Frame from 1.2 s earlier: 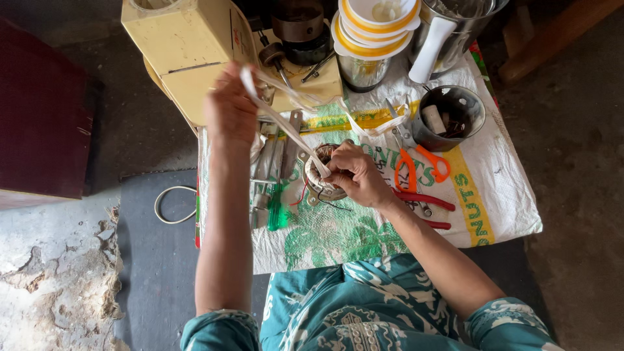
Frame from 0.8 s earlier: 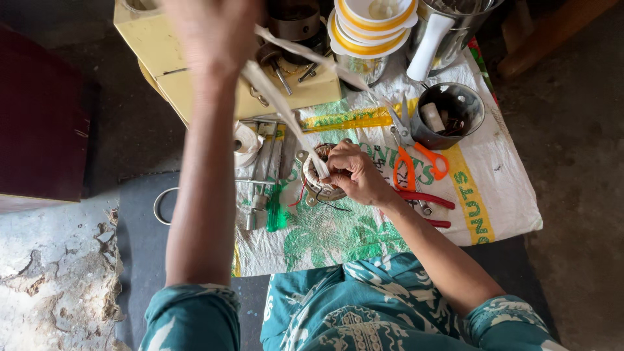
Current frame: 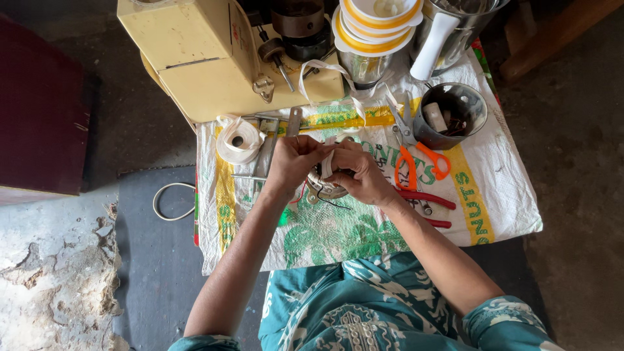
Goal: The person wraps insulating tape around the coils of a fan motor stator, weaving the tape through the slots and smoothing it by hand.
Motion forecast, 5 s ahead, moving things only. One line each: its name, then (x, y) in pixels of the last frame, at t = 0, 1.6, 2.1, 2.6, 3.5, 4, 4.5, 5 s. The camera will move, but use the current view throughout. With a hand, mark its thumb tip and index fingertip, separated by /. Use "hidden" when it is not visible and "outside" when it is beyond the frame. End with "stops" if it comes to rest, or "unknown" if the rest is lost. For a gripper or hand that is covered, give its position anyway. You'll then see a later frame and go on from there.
strip of white insulating tape: (328, 162) (211, 138) (318, 111) (324, 121) (323, 124) (322, 124) (321, 128) (320, 131)
right hand: (324, 182)/(328, 176) (325, 178)/(334, 174) (326, 176)/(338, 171) (322, 176)/(334, 170) (321, 167)/(330, 171) stops

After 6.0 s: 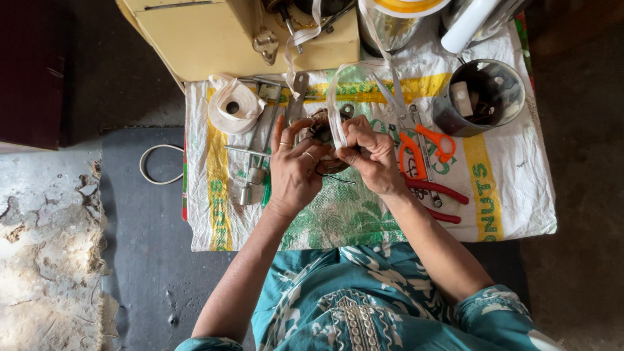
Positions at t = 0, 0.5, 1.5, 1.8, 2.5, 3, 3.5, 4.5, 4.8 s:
strip of white insulating tape: (332, 102) (334, 100) (337, 100) (337, 100) (344, 166) (336, 215) (375, 151) (406, 104) (402, 95)
orange-handled scissors: (414, 135) (414, 135) (414, 135) (414, 135) (414, 135) (414, 135) (414, 135) (411, 122) (403, 125)
red-handled pliers: (435, 196) (435, 196) (435, 196) (443, 203) (421, 221) stops
right hand: (335, 155)/(347, 156) (332, 169)/(335, 165) (350, 168)/(356, 143) (372, 159)/(381, 152) (356, 160)/(359, 166) (345, 286)/(348, 270) (376, 138)/(388, 138) (408, 47)/(407, 57) (411, 47)/(408, 55)

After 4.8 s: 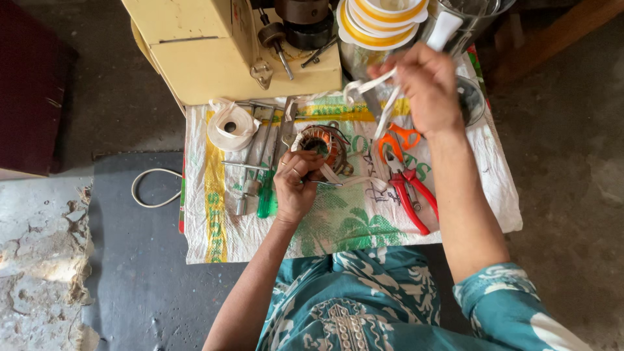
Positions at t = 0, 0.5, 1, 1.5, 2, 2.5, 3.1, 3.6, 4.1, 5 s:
strip of white insulating tape: (388, 109) (421, 112) (422, 131) (365, 173) (371, 170) (371, 178) (364, 178) (346, 181) (339, 176) (330, 172)
orange-handled scissors: (391, 133) (382, 113) (363, 135) (368, 137) stops
left hand: (318, 169)/(319, 161) (317, 169)/(317, 161) (317, 169)/(319, 161) (314, 169)/(318, 160) (316, 169)/(319, 161) (315, 170)/(319, 161) (314, 170)/(319, 161) (315, 172)/(320, 162) (302, 169)/(303, 159) (297, 165)/(293, 156)
right hand: (394, 71)/(391, 77) (422, 14)/(412, 19) (482, 28)/(473, 50) (364, 146)/(370, 135) (382, 153)/(385, 153) (381, 158)/(382, 154) (372, 158)/(370, 159) (355, 185)/(360, 188) (358, 187)/(360, 189) (341, 183)/(347, 186)

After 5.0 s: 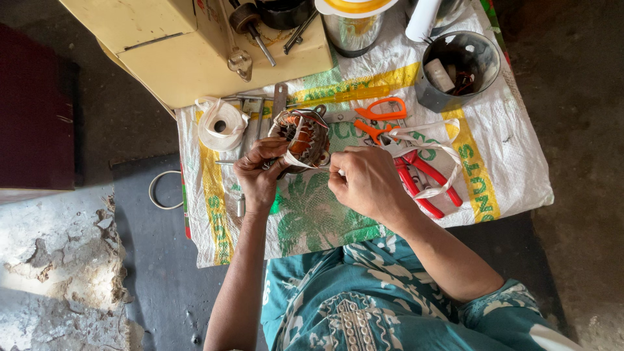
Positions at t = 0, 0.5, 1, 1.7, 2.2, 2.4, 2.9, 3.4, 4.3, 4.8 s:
copper-wound motor stator: (300, 139) (303, 142) (312, 144) (313, 143) (304, 139) (303, 138) (302, 139) (303, 138) (306, 139) (312, 142)
strip of white insulating tape: (314, 167) (312, 169) (329, 174) (326, 175) (316, 165) (316, 165) (310, 165) (310, 166) (311, 166) (316, 172)
left hand: (291, 159)/(285, 150) (299, 162)/(292, 151) (310, 167)/(307, 157) (311, 166)/(309, 157) (292, 156)/(287, 148) (290, 155)/(285, 148) (291, 157)/(285, 148) (293, 159)/(287, 148) (298, 160)/(291, 151) (308, 166)/(307, 157)
right hand: (333, 174)/(339, 177) (331, 176)/(335, 179) (343, 184)/(347, 187) (343, 179)/(347, 181) (337, 168)/(341, 168) (338, 161)/(345, 163) (329, 167)/(335, 170) (327, 169)/(333, 171) (326, 166)/(334, 167) (325, 171)/(330, 172)

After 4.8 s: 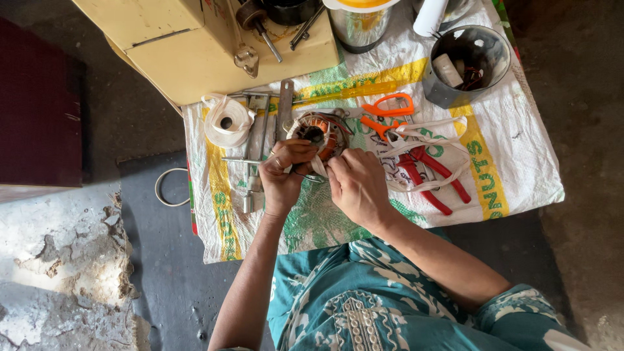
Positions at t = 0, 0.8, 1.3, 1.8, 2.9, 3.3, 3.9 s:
copper-wound motor stator: (318, 139) (313, 143) (309, 152) (315, 151) stops
strip of white insulating tape: (322, 170) (329, 167) (350, 170) (331, 168) (351, 175) (353, 177) (357, 178)
right hand: (331, 169)/(336, 169) (332, 175)/(336, 157) (318, 145)/(314, 135) (316, 136)/(311, 129) (320, 144)/(317, 147) (311, 152)/(319, 148) (311, 147)/(314, 147)

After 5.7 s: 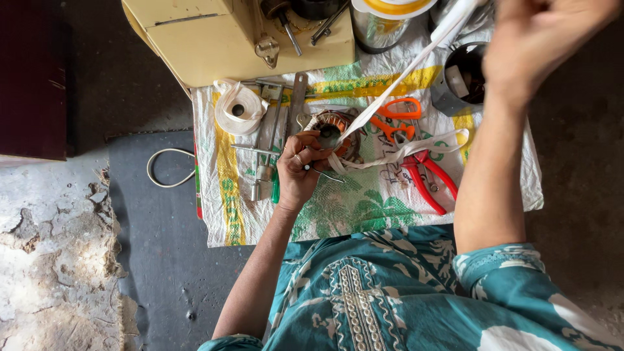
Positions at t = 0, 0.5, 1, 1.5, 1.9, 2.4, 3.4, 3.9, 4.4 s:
strip of white insulating tape: (390, 93) (348, 135) (331, 120) (348, 115) (363, 168) (360, 181) (365, 185) (362, 181) (369, 86)
right hand: (472, 1)/(466, 18) (356, 141)/(354, 129) (341, 89)/(341, 97) (361, 84)/(359, 82) (367, 180)/(372, 171) (362, 223)/(362, 204) (332, 128)/(333, 131) (321, 110)/(330, 106) (413, 6)/(414, 13)

